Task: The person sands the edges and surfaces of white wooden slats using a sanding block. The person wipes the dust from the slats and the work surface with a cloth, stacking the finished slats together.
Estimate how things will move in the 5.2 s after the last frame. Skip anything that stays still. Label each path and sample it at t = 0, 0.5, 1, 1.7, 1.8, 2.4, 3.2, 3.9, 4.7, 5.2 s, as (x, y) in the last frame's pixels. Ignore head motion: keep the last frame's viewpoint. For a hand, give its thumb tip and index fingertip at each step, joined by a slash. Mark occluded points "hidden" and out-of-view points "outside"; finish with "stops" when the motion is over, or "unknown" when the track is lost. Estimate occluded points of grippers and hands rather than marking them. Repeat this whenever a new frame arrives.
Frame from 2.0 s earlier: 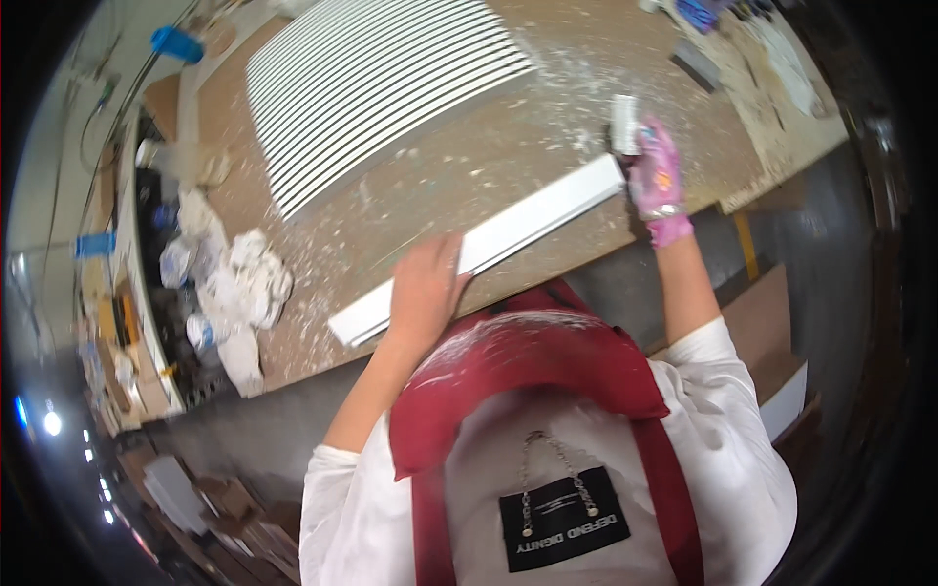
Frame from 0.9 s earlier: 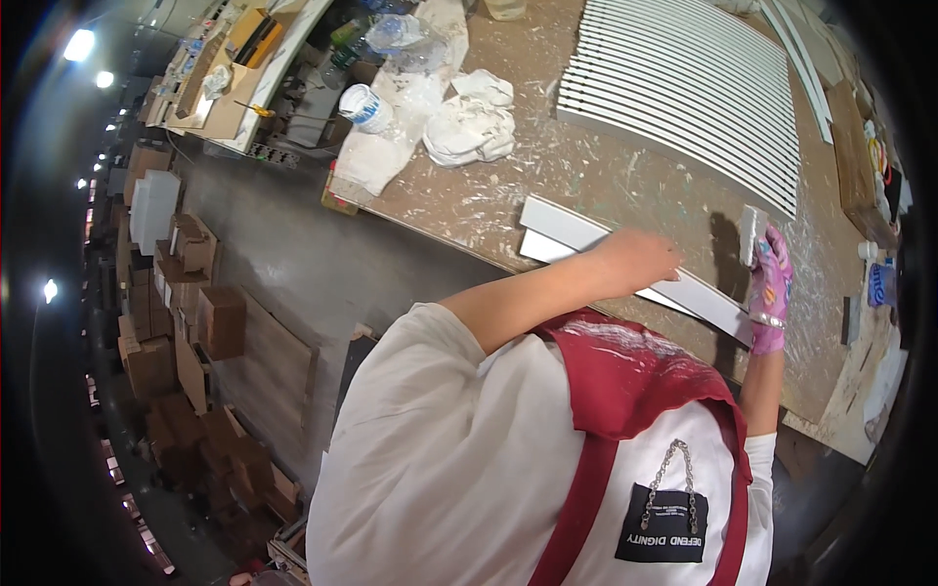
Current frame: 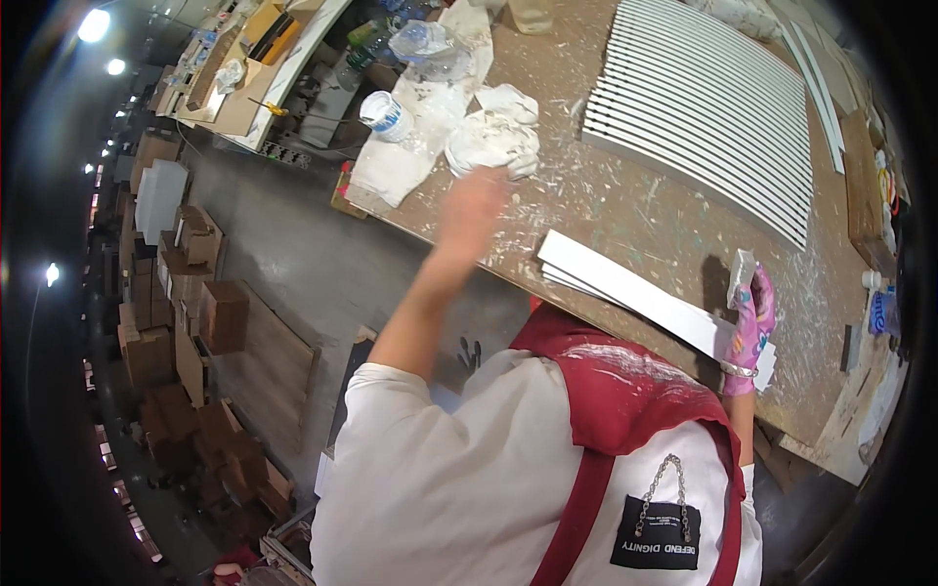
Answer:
sanding block: (742, 275) (742, 276) (738, 272) (743, 271) (745, 273) (692, 157) (460, 99) (591, 147) (771, 265) (770, 265)
thin applicator stick: hidden hidden hidden hidden hidden hidden hidden (355, 165) (381, 111) (365, 104)
left hand: (503, 186)/(503, 179) (437, 132)/(434, 132) (437, 142)/(435, 139) (435, 158)/(438, 153) (438, 160)/(439, 151) (450, 143)/(453, 142) (408, 159)/(413, 153) (369, 163)/(372, 161) (375, 111)/(374, 110) (366, 105)/(365, 106)
right hand: (742, 287)/(752, 267) (743, 285)/(756, 267) (741, 284)/(751, 264) (749, 278)/(759, 257) (748, 272)/(757, 247) (678, 163)/(680, 128) (469, 104)/(462, 101) (605, 148)/(602, 133) (778, 273)/(782, 263) (775, 276)/(783, 267)

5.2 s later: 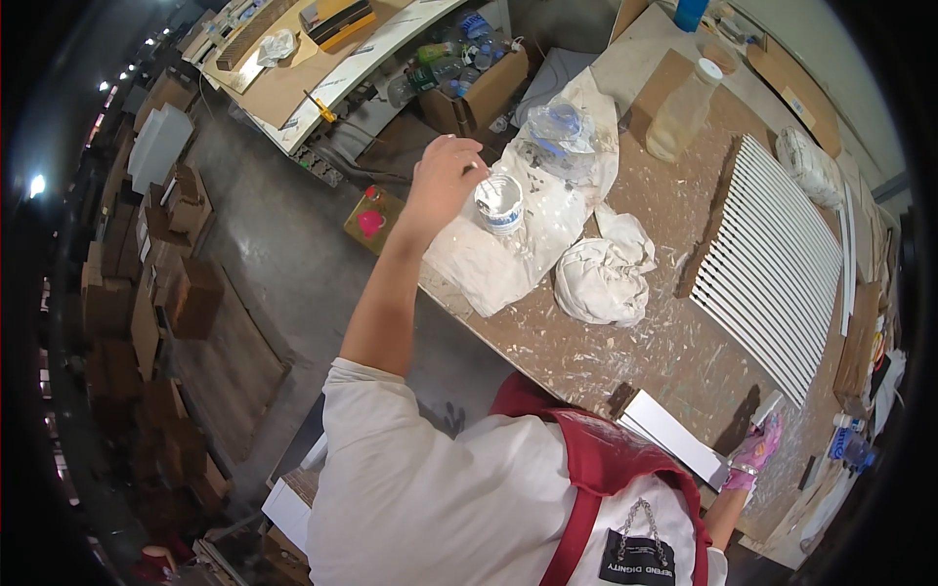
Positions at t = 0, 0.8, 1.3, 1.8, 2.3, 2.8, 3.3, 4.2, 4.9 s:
sanding block: (767, 409) (762, 420) (740, 428) stops
crumpled white cloth: (604, 271) (604, 271) (604, 271) (604, 271) (604, 271) (604, 271) (604, 271) (619, 401) (601, 290)
thin applicator stick: (479, 170) (481, 188) (607, 371) (610, 382) (611, 380) (611, 381) (471, 250) hidden hidden
left hand: (481, 172)/(477, 171) (485, 168)/(483, 158) (604, 358)/(601, 356) (613, 372)/(604, 371) (613, 372)/(606, 373) (613, 368)/(605, 372) (479, 241)/(477, 246) (617, 388)/(620, 363) (597, 274)/(590, 245)
right hand: (768, 420)/(775, 412) (761, 430)/(770, 422) (740, 439)/(753, 424) stops

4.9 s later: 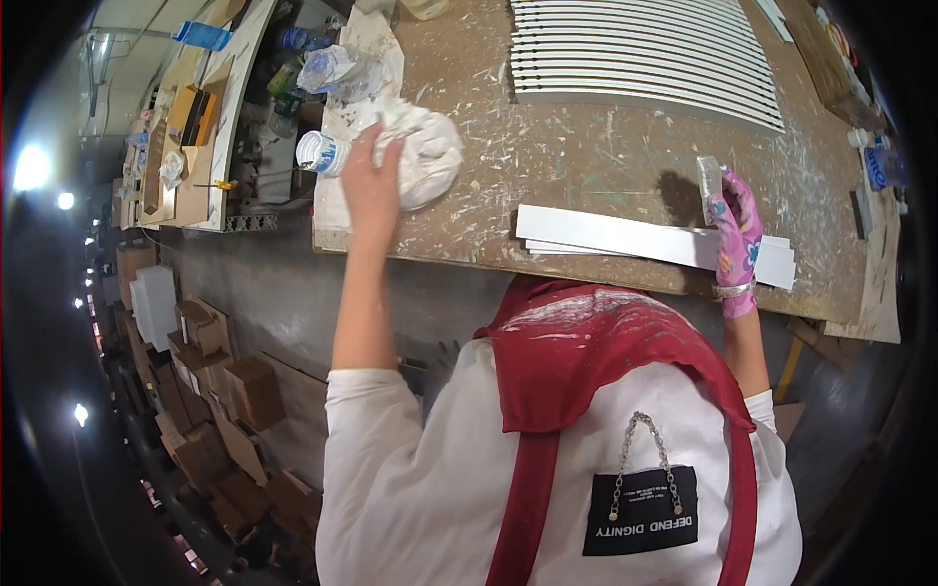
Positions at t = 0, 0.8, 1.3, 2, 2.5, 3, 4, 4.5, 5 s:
sanding block: (709, 188) (761, 201) (759, 202) (806, 201) (776, 192) (571, 107) (790, 179) (745, 121) (735, 94)
white wooden slat: (652, 242) (648, 241) (652, 245) (675, 128) (663, 128) (677, 163) (671, 138) (656, 137) (574, 149)
crumpled white cloth: (415, 152) (438, 159) stops
left hand: (399, 144)/(382, 129) (595, 266)/(610, 204) (619, 269)/(624, 219) (655, 161)/(658, 122) (651, 144)/(653, 112) (675, 159)/(673, 134) (652, 154)/(659, 123) (651, 155)/(657, 126) (658, 153)/(657, 133)
right hand: (712, 200)/(719, 174) (767, 214)/(772, 192) (770, 210)/(769, 187) (814, 203)/(813, 187) (784, 188)/(782, 170) (592, 124)/(571, 103) (797, 178)/(798, 163) (753, 135)/(744, 106) (506, 117)/(506, 107)

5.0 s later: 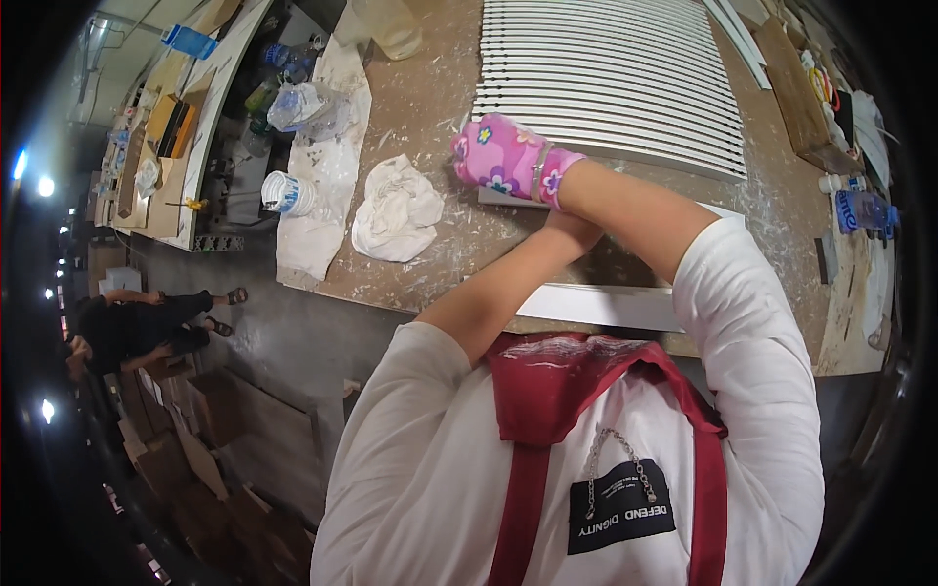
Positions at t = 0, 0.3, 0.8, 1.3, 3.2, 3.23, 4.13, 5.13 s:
sanding block: (697, 153) (692, 137) (701, 209) hidden hidden hidden (780, 251) (752, 301)
white wooden slat: (531, 202) (623, 203) (610, 199) (710, 214) hidden hidden (653, 239) (643, 303)
crumpled white cloth: (397, 211) (397, 211) (397, 211) (397, 211) (741, 239) (754, 226) (786, 203) (786, 203)
left hand: (615, 208)/(615, 187) (611, 220)/(621, 191) (477, 203)/(472, 173) (588, 206)/(591, 180) (755, 224)/(760, 210) (764, 217)/(769, 202) (587, 251)/(596, 210) (591, 318)/(601, 279)
right hand: (464, 171)/(466, 160) (702, 146)/(698, 119) (707, 209)/(706, 184) (483, 181)/(476, 176) (632, 220)/(634, 191) (630, 218)/(632, 189) (787, 261)/(790, 247) (758, 307)/(761, 293)

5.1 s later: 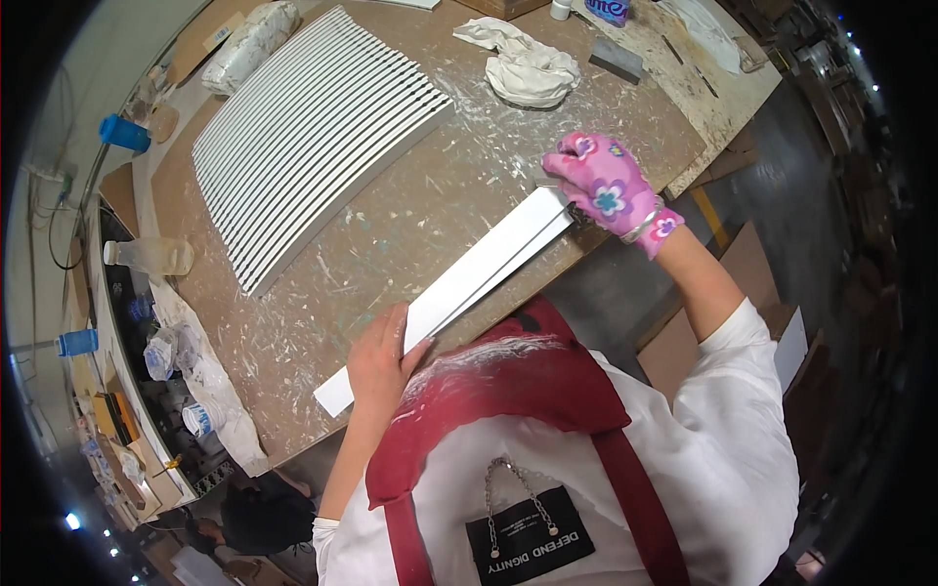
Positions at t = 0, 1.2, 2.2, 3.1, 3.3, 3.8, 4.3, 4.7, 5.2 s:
sanding block: (554, 185) hidden (608, 148) (547, 187) (568, 170) (568, 172) (602, 161) (585, 169) (569, 184)
left hand: (428, 340)/(403, 308) (412, 343)/(390, 306) (423, 345)/(406, 310) (424, 344)/(405, 312) (426, 347)/(407, 314) (424, 347)/(404, 311) (406, 349)/(404, 330) (429, 339)/(411, 298) (434, 340)/(417, 297)
right hand: (566, 182)/(556, 168) (568, 148)/(574, 147) (613, 152)/(605, 127) (564, 175)/(561, 168) (575, 167)/(573, 164) (580, 172)/(571, 157) (614, 165)/(606, 145) (597, 176)/(591, 154) (581, 189)/(576, 166)

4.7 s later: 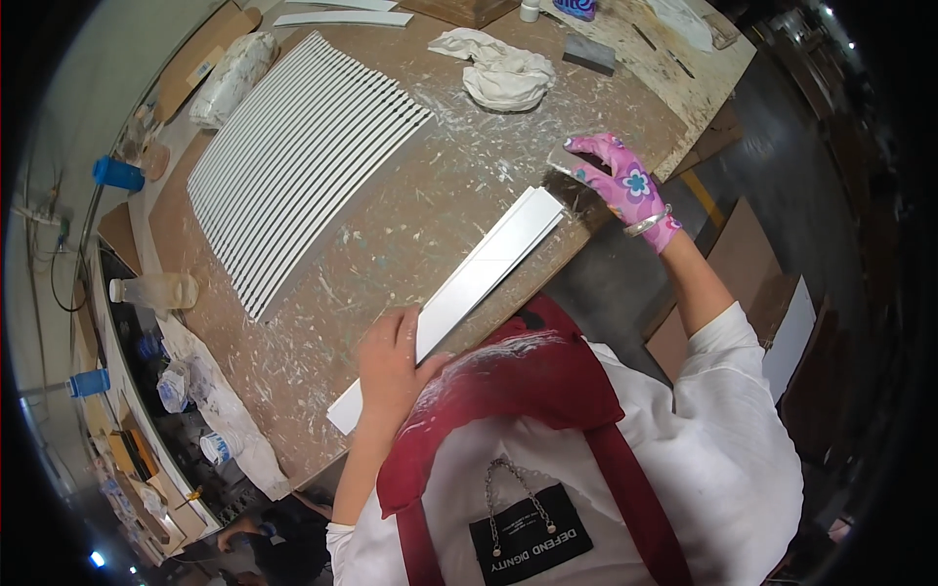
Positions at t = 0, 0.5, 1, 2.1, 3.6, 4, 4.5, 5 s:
sanding block: (567, 166) (554, 182) (565, 137) (339, 394) (444, 131) (495, 123) (466, 137) hidden
white wooden slat: (453, 299) (451, 302) (438, 312) (384, 375) (321, 224) (355, 230) (359, 250) hidden
left hand: (435, 347)/(412, 309) (440, 348)/(419, 307) (439, 341)/(421, 304) (449, 327)/(434, 299) (335, 258)/(289, 226) (359, 274)/(339, 240) (358, 277)/(344, 253) (363, 267)/(366, 250)
right hand: (580, 170)/(571, 150) (566, 186)/(559, 163) (572, 161)/(570, 142) (347, 398)/(329, 390) (452, 121)/(448, 110) (499, 116)/(494, 105) (480, 132)/(466, 116) (288, 364)/(284, 359)

